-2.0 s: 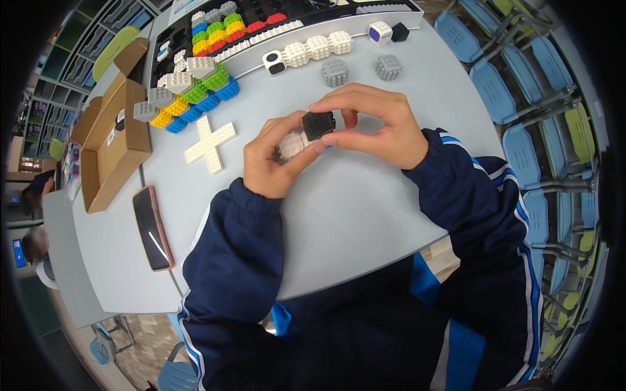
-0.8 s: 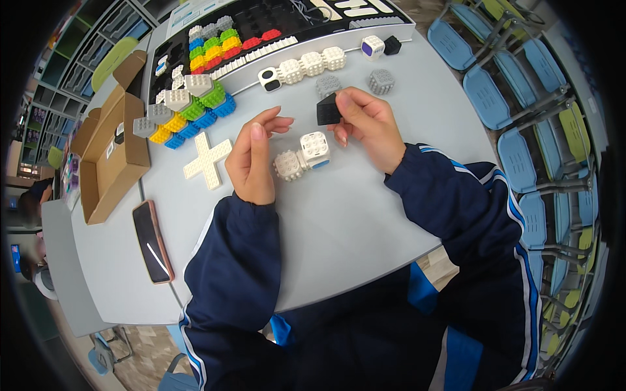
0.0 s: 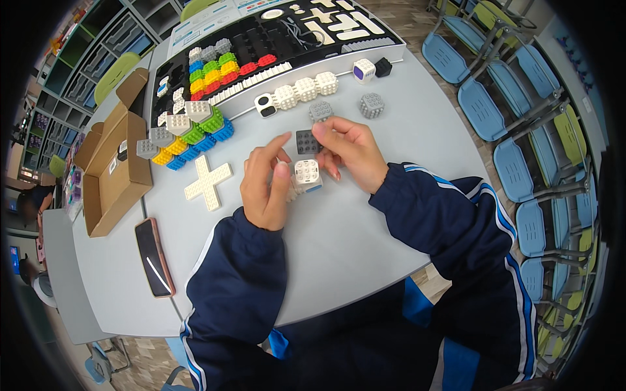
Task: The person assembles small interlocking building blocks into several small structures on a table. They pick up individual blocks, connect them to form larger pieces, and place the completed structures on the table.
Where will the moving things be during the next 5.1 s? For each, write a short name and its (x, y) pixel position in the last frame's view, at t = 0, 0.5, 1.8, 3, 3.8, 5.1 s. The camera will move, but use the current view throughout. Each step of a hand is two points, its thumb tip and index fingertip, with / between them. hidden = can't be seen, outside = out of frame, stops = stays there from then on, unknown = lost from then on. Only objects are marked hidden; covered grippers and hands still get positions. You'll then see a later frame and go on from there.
black wedge block: (307, 142) (290, 142) (280, 131) (293, 133) (319, 107) (302, 164)
white block assembly with blue face: (305, 179) (305, 179) (305, 179) (305, 179) (305, 179) (287, 180)
small white connector plate: hidden hidden (285, 141) (293, 148) (321, 123) (295, 174)
left hand: (285, 164)/(286, 137) (284, 157)/(281, 132) (292, 158)/(278, 126) (295, 163)/(285, 137) (315, 187)/(292, 128) (312, 184)/(305, 158)
right hand: (317, 127)/(314, 146) (292, 110)/(305, 120) (297, 145)/(296, 139) (292, 160)/(285, 128) (320, 131)/(307, 93) (318, 170)/(298, 157)

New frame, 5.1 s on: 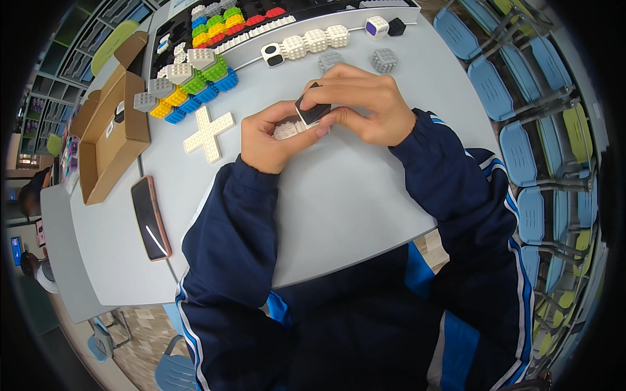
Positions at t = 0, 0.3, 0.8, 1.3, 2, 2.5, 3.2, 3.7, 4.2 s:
black wedge block: (313, 109) (315, 105) (315, 106) (319, 102) (312, 89) (318, 102) (308, 82) (306, 80) (322, 61)
white block assembly with blue face: (294, 128) (295, 127) (297, 127) (315, 145) (313, 143) (314, 154) (315, 131) (312, 130) (313, 113)
small white connector plate: (304, 121) (306, 119) (308, 120) (317, 116) (311, 105) (316, 116) (310, 95) (308, 92) (319, 74)
left hand: (321, 134)/(315, 107) (321, 133)/(315, 106) (322, 130)/(316, 113) (320, 132)/(319, 117) (317, 118)/(321, 115) (320, 129)/(323, 126) (248, 80)/(316, 97) (255, 81)/(317, 96) (258, 82)/(305, 83)
right hand: (330, 117)/(310, 101) (330, 116)/(309, 95) (332, 115)/(308, 96) (337, 113)/(312, 92) (329, 157)/(299, 76) (325, 159)/(308, 95) (323, 146)/(299, 68) (324, 145)/(297, 67) (323, 131)/(323, 41)

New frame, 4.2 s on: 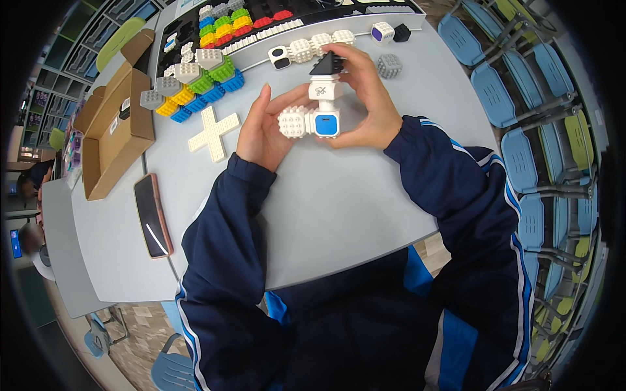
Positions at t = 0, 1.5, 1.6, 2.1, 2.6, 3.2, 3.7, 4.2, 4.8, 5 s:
black wedge block: (327, 65) (286, 75) (292, 73) (339, 88) (343, 74) (352, 62) (341, 5) (279, 18) (269, 33) (268, 34)
white block assembly with blue face: (317, 116) (304, 128) (301, 131) (307, 144) (324, 120) (330, 106) (312, 40) (270, 50) (268, 62) (267, 63)
small white connector plate: (324, 78) (290, 89) (294, 87) (328, 103) (342, 85) (344, 75) (331, 16) (279, 32) (275, 39) (274, 41)
left hand: (264, 84)/(310, 86) (292, 118)/(310, 80) (280, 111)/(315, 82) (287, 101)/(347, 107) (286, 98)/(329, 96) (271, 99)/(282, 76) (301, 74)/(283, 52) (314, 89)/(297, 60) (290, 98)/(275, 73) (289, 98)/(274, 72)
right hand: (327, 134)/(329, 46) (331, 135)/(325, 63) (350, 112)/(346, 42) (339, 100)/(315, 64) (345, 68)/(329, 63) (344, 81)/(334, 47) (324, 23)/outside (275, 40)/(265, 10) (267, 51)/(261, 24) (263, 55)/(257, 25)

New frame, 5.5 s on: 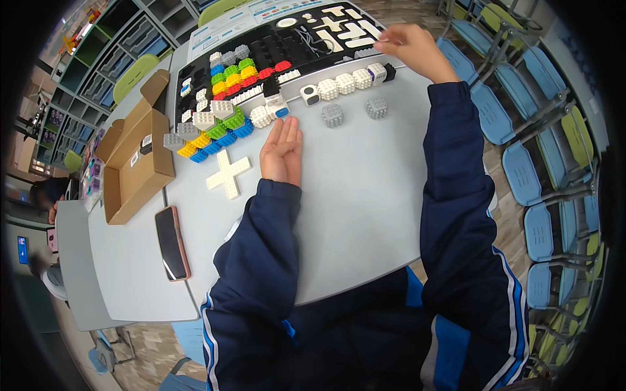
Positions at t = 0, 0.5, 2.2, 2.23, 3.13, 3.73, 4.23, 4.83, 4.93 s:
white sensor cube with black face: (310, 95) (310, 95) (315, 163) (315, 163) (315, 162) (314, 159) (317, 163) (311, 169) (311, 168)
left hand: (294, 142)/(281, 120) (296, 140)/(286, 120) (325, 183)/(308, 138) (324, 182)/(308, 140) (318, 180)/(303, 149) (317, 177)/(302, 146) (311, 174)/(322, 157) (306, 172)/(321, 164) (306, 171)/(320, 162)
right hand: (374, 49)/(381, 39) (373, 73)/(386, 65) (329, 166)/(308, 147) (329, 167)/(309, 146) (329, 174)/(315, 163) (325, 175)/(318, 157) (322, 181)/(319, 147) (320, 190)/(312, 156) (321, 185)/(314, 153)

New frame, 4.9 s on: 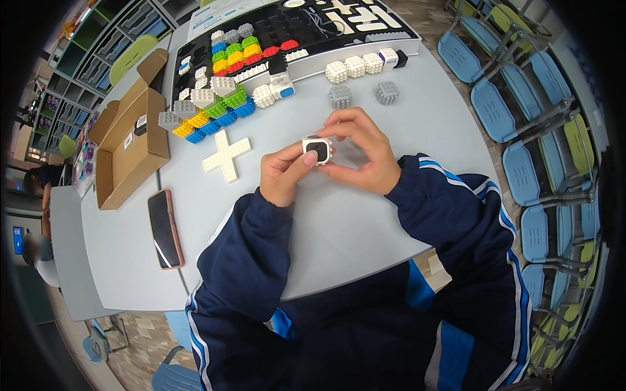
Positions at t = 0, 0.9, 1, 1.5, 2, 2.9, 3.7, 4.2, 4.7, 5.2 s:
white sensor cube with black face: (316, 152) (320, 142) (319, 140) (323, 153) (315, 147) (300, 155) (307, 137) (309, 137) (313, 137) (316, 138)
small white connector plate: hidden hidden hidden hidden hidden (320, 32) (336, 136) (328, 138) (322, 147) (323, 151)
left hand: (309, 155)/(325, 146) (302, 143)/(307, 137) (300, 142)/(304, 133) (320, 157)/(308, 125) (302, 144)/(308, 118) (269, 127)/(318, 146) (305, 143)/(317, 129) (302, 139)/(316, 130) (303, 138)/(320, 128) (308, 141)/(320, 121)
right hand: (326, 170)/(320, 136) (330, 158)/(324, 128) (328, 158)/(324, 125) (324, 170)/(313, 142) (331, 131)/(322, 97) (326, 30)/(334, 32) (351, 130)/(336, 124) (334, 145)/(329, 128) (329, 152)/(325, 133) (331, 158)/(328, 131)

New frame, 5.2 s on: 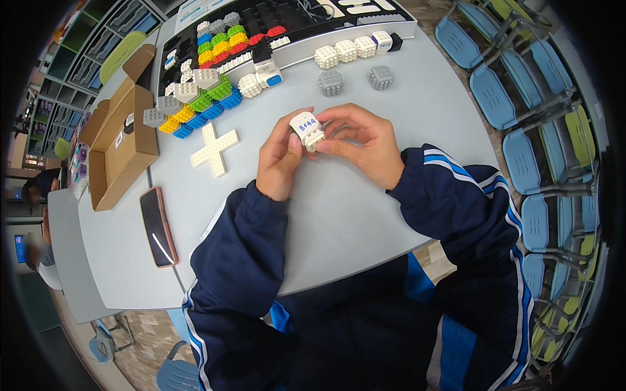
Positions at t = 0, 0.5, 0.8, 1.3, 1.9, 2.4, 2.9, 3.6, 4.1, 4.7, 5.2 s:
white sensor cube with black face: (305, 127) (307, 132) (310, 134) (314, 142) (312, 148) (316, 163) (310, 132) (304, 124) (289, 127) (282, 124) (282, 126)
small white connector plate: (313, 141) (317, 147) (321, 148) (320, 156) (321, 162) (324, 176) (316, 147) (309, 141) (304, 137) (298, 131) (299, 134)
white studded cube: (326, 57) (326, 57) (326, 57) (326, 57) (326, 57) (326, 57) (326, 57) (325, 57) (310, 56) (312, 139) (312, 140)
left hand: (297, 131)/(309, 109) (302, 138)/(312, 109) (307, 145)/(314, 109) (329, 167)/(307, 121) (308, 167)/(300, 137) (315, 177)/(304, 157) (308, 152)/(299, 107) (307, 144)/(298, 111) (294, 134)/(285, 115) (281, 126)/(277, 110) (286, 130)/(274, 122)
right hand: (322, 149)/(317, 120) (329, 148)/(322, 125) (333, 148)/(321, 123) (337, 153)/(310, 122) (334, 159)/(313, 129) (341, 161)/(314, 147) (330, 144)/(314, 119) (323, 61)/(337, 51) (308, 68)/(320, 51) (329, 151)/(318, 123) (329, 148)/(322, 132)

